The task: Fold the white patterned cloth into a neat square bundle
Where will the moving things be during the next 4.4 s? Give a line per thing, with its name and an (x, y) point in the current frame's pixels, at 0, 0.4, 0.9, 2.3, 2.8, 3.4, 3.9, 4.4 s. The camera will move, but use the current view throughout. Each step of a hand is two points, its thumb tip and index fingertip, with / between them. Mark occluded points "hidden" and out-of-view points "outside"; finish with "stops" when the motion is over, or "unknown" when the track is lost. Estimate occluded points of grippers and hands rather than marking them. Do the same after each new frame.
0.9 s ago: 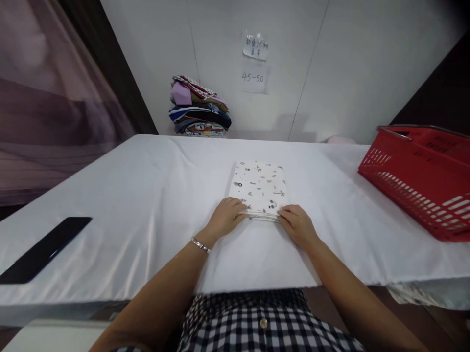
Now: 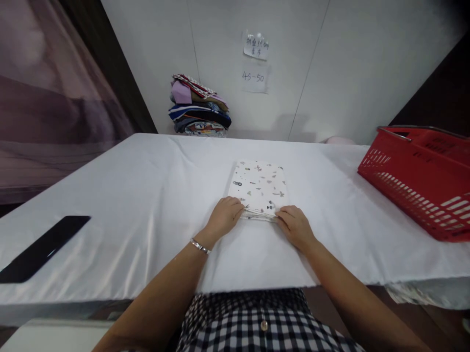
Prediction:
left hand: (243, 209)/(245, 212) (243, 210)/(246, 211) (247, 215)/(250, 209) (264, 215)/(271, 214) (266, 215)/(268, 217) (250, 212)/(257, 208) (234, 210)/(245, 208) (226, 213)/(237, 208)

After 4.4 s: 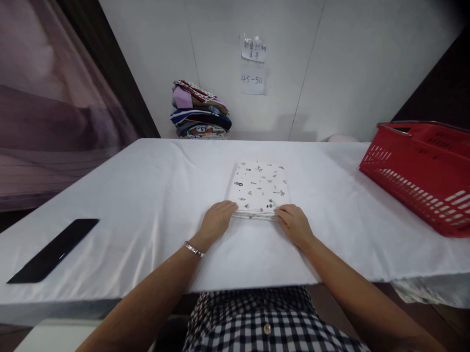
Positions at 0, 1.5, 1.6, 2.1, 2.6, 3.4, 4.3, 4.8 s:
left hand: (228, 212)/(238, 208) (247, 213)/(248, 214) (247, 214)/(249, 213) (244, 210)/(240, 215) (239, 208)/(233, 214) stops
right hand: (279, 216)/(273, 212) (265, 215)/(259, 214) (265, 216)/(258, 213) (266, 217)/(256, 215) (265, 208)/(258, 210) (235, 172)/(239, 167) (229, 171)/(236, 164) (229, 178)/(236, 171)

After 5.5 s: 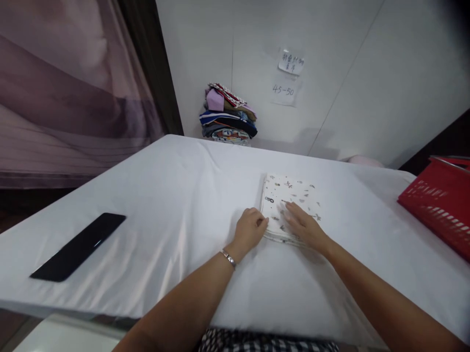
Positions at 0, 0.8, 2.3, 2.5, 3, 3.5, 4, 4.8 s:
left hand: (266, 219)/(264, 226) (259, 231)/(257, 234) (260, 226)/(255, 229) (261, 229)/(253, 231) (260, 226)/(254, 230) (261, 225)/(254, 230) (260, 225)/(257, 227) (266, 219)/(260, 214)
right hand: (286, 216)/(284, 205) (265, 231)/(261, 229) (269, 225)/(265, 227) (269, 226)/(264, 227) (266, 232)/(262, 224) (272, 226)/(266, 222) (273, 224)/(268, 222) (266, 230)/(259, 226)

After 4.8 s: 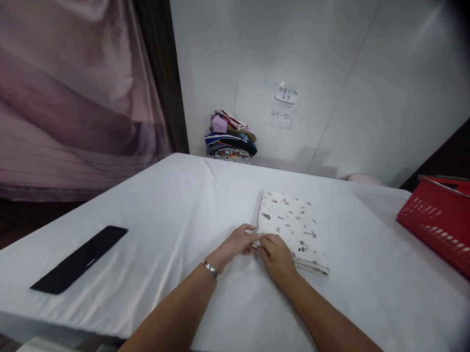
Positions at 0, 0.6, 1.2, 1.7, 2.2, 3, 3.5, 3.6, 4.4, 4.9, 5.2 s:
right hand: (262, 247)/(256, 242) (332, 269)/(326, 257) (331, 274)/(325, 261) (332, 269)/(324, 263) (334, 268)/(325, 261) (334, 273)/(325, 265) (333, 271)/(326, 261) (333, 270)/(325, 260) (333, 269)/(323, 256) (324, 263)/(316, 256) (324, 263)/(316, 257)

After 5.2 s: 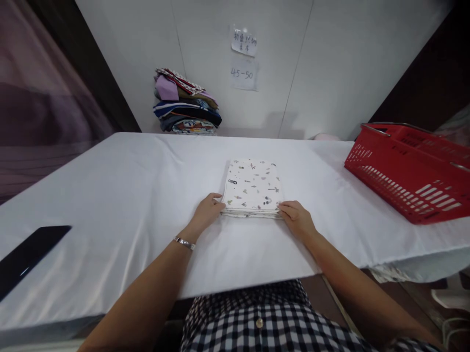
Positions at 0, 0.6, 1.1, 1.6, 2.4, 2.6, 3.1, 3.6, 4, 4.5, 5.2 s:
white patterned folded cloth: (253, 187) (252, 191) (262, 189) stops
left hand: (224, 205)/(222, 198) (221, 207)/(221, 199) (239, 216)/(237, 207) (241, 215)/(238, 208) (241, 215)/(237, 202) (241, 215)/(237, 202) (241, 215)/(238, 200) (241, 215)/(241, 198) (242, 215)/(243, 202) (235, 204)/(232, 195) (247, 179)/(239, 182)
right hand: (281, 211)/(276, 208) (270, 191)/(269, 182) (274, 176)/(277, 169) (237, 171)/(235, 166) (239, 164)/(232, 163) (242, 161)/(236, 161) (233, 165)/(230, 165) (232, 163)/(231, 157) (234, 166)/(233, 161) (238, 189)/(233, 181) (281, 182)/(285, 178)

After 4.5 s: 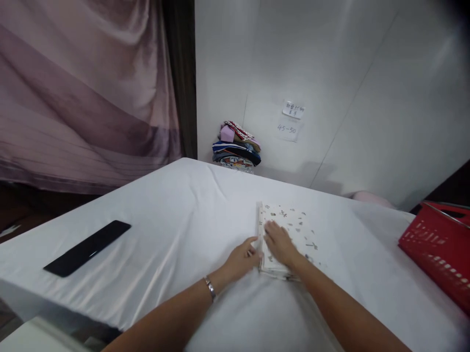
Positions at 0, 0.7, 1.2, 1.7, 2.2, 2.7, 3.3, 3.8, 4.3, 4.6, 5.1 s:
white patterned folded cloth: (289, 240) (288, 240) (290, 241) (265, 182) (266, 231) stops
left hand: (261, 251)/(259, 238) (277, 226)/(268, 225) (273, 226)/(273, 231) (288, 168)/(287, 160) (264, 261)/(272, 257) (258, 266)/(267, 256) (270, 263)/(269, 257) (278, 255)/(277, 258) (282, 254)/(278, 258) stops
right hand: (266, 234)/(262, 223) (313, 240)/(318, 235) (313, 243)/(315, 236) (282, 224)/(283, 219) (317, 264)/(311, 261) (310, 244)/(312, 252) (312, 244)/(311, 244) (305, 253)/(298, 250) unknown

